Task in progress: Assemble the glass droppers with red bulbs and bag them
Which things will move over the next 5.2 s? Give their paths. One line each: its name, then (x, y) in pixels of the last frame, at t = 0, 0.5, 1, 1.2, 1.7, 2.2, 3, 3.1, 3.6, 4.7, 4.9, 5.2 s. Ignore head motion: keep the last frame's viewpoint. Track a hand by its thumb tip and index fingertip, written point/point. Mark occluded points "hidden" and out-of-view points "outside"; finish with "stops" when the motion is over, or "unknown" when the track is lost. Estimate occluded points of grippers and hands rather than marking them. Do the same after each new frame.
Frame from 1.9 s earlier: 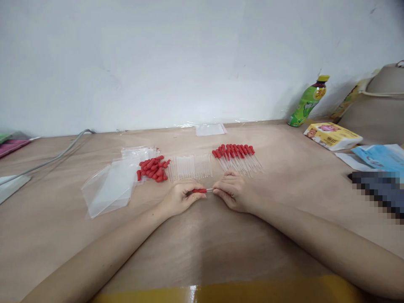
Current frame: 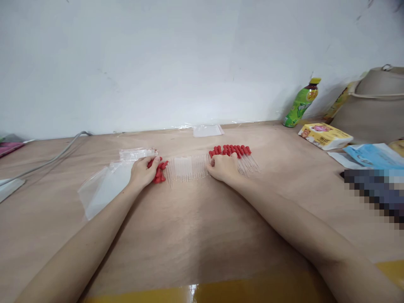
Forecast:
red rubber bulb: hidden hidden hidden hidden hidden (171, 165) (196, 183) (196, 181) (195, 181) (195, 185) stops
clear glass dropper tube: hidden hidden hidden hidden (181, 182) (202, 194) (221, 172) (215, 175) (208, 181) (209, 184) stops
right hand: (210, 164)/(214, 168) (218, 160)/(221, 166) (194, 176)/(201, 179) (177, 188)/(186, 189) (185, 189)/(188, 195) (213, 198)/(216, 195) (226, 175)/(222, 173) (224, 178)/(217, 175) (214, 184)/(209, 182) (216, 185)/(212, 184) (215, 185)/(212, 187) (213, 186)/(210, 189)

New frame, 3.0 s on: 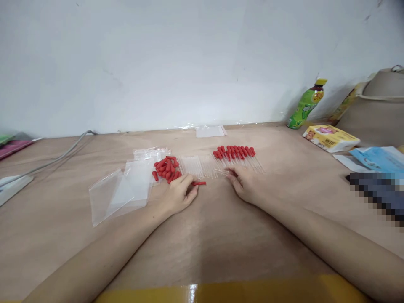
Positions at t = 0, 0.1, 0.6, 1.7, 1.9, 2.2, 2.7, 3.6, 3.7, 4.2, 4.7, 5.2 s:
red rubber bulb: (199, 183) (199, 181) (198, 181) (198, 185) (197, 185) (198, 187) (198, 188) (242, 156) (242, 156) hidden hidden hidden
clear glass dropper tube: (224, 173) (218, 175) (211, 181) (212, 184) (212, 185) (212, 186) (211, 187) (248, 165) (248, 165) hidden hidden hidden
red rubber bulb: hidden hidden hidden hidden hidden hidden hidden (177, 198) (177, 198) (201, 193) (201, 193) (199, 183)
clear glass dropper tube: hidden hidden hidden hidden hidden hidden hidden hidden hidden hidden (213, 165) (219, 172)
left hand: (197, 186)/(201, 184) (196, 185)/(204, 179) (198, 184)/(204, 179) (203, 188)/(205, 184) (203, 187)/(205, 186) (204, 189)/(206, 188) (204, 190)/(205, 188) (172, 202)/(176, 200) (175, 200)/(177, 200) (205, 196)/(208, 194) (204, 195)/(205, 195) (203, 188)/(204, 180)
right hand: (229, 175)/(225, 173) (227, 178)/(220, 175) (217, 184)/(212, 182) (219, 185)/(215, 184) (218, 186)/(215, 187) (216, 187)/(213, 189) (212, 186)/(215, 190) (246, 155)/(252, 161) (246, 154)/(252, 160) (220, 163)/(222, 167) (216, 160)/(219, 164) (226, 179)/(220, 173)

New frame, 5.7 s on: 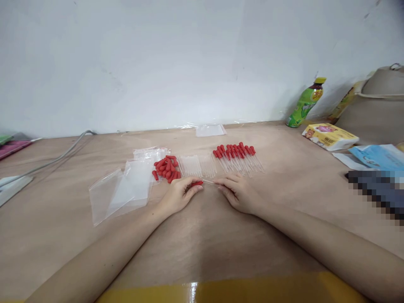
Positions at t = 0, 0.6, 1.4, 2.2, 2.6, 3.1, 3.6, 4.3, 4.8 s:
red rubber bulb: (198, 183) (201, 189) (200, 193) (250, 139) (248, 151) hidden hidden hidden hidden
clear glass dropper tube: (210, 182) (213, 188) (212, 191) (259, 147) (255, 160) hidden hidden hidden hidden
clear glass dropper tube: hidden hidden hidden hidden hidden hidden (212, 166) (224, 166) (222, 171)
left hand: (202, 186)/(203, 184) (203, 191)/(206, 190) (206, 196)/(209, 193) (204, 195)/(209, 191) (205, 198)/(212, 193) (205, 198)/(213, 192) (201, 190)/(205, 187) (157, 174)/(154, 171) (154, 172)/(155, 170)
right hand: (222, 188)/(213, 184) (220, 188)/(214, 188) (215, 189)/(217, 195) (258, 148)/(255, 150) (254, 156)/(254, 156) (239, 158)/(239, 161) (216, 162)/(216, 164) (233, 174)/(223, 169) (232, 175)/(226, 174)

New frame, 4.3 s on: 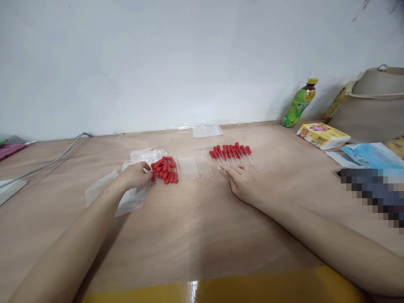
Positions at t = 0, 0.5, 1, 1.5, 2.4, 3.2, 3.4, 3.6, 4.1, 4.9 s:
red rubber bulb: (153, 177) (150, 177) (196, 180) (203, 190) (200, 188) (200, 185) (200, 187) (200, 188) (200, 190) (249, 143)
clear glass dropper tube: (220, 167) (218, 172) (218, 173) (215, 179) (212, 186) (212, 184) (213, 185) (213, 187) (213, 189) (257, 152)
left hand: (153, 175)/(151, 173) (151, 173)/(152, 171) (191, 184)/(193, 179) (205, 191)/(207, 189) (202, 189)/(205, 187) (202, 187)/(206, 184) (204, 190)/(206, 187) (204, 191)/(207, 188) stops
right hand: (229, 174)/(219, 169) (228, 175)/(221, 174) (227, 176)/(220, 174) (223, 181)/(218, 179) (219, 186)/(212, 185) (219, 184)/(215, 185) (219, 185)/(217, 187) (218, 186)/(216, 189) (215, 187)/(218, 192) (254, 150)/(255, 154)

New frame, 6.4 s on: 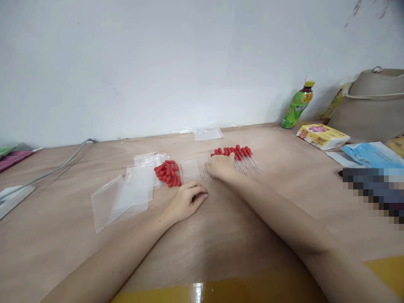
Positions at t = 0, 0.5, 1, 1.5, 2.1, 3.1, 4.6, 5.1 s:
red rubber bulb: hidden hidden hidden (175, 165) (196, 193) (199, 188) (199, 195) (205, 190)
clear glass dropper tube: hidden (208, 169) (222, 174) (221, 174) (221, 175) (212, 189) (211, 194) (217, 190)
left hand: (206, 196)/(209, 195) (204, 193)/(207, 192) (178, 168)/(173, 168) (178, 163)/(173, 165) (195, 196)/(198, 189) (201, 192)/(203, 190) (204, 198)/(204, 196) (201, 194)/(201, 182)
right hand: (209, 164)/(212, 167) (208, 161)/(211, 165) (229, 180)/(223, 176) (228, 179)/(222, 175) (229, 179)/(226, 178) (218, 191)/(215, 193) (214, 193)/(215, 197) (218, 188)/(220, 191)

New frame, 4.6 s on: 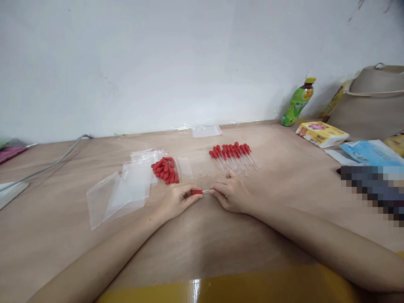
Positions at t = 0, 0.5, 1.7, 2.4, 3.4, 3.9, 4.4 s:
red rubber bulb: (196, 192) (203, 188) (211, 156) hidden hidden hidden hidden
clear glass dropper tube: (209, 191) (215, 188) (215, 170) hidden hidden hidden hidden
red rubber bulb: hidden hidden hidden hidden (169, 144) (195, 184) (196, 182)
clear glass dropper tube: hidden hidden hidden (212, 157) (219, 173) (215, 176) (209, 181)
left hand: (201, 196)/(202, 193) (198, 192)/(199, 179) (198, 192)/(200, 191) (194, 187)/(195, 185) (172, 146)/(173, 147) (196, 185)/(189, 185) (196, 184)/(194, 179)
right hand: (212, 190)/(213, 194) (216, 186)/(218, 188) (213, 162)/(214, 162) (216, 161)/(218, 164) (226, 179)/(221, 177) (224, 180)/(221, 180) (218, 184)/(214, 184)

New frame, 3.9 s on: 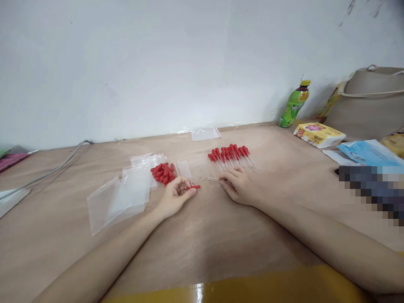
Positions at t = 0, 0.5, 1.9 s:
clear glass dropper tube: (215, 178) (209, 184) (209, 192)
left hand: (196, 188)/(189, 188) (195, 187)/(193, 182) (202, 196)/(204, 195)
right hand: (223, 182)/(220, 182) (217, 187)/(214, 187) (216, 190)/(213, 192)

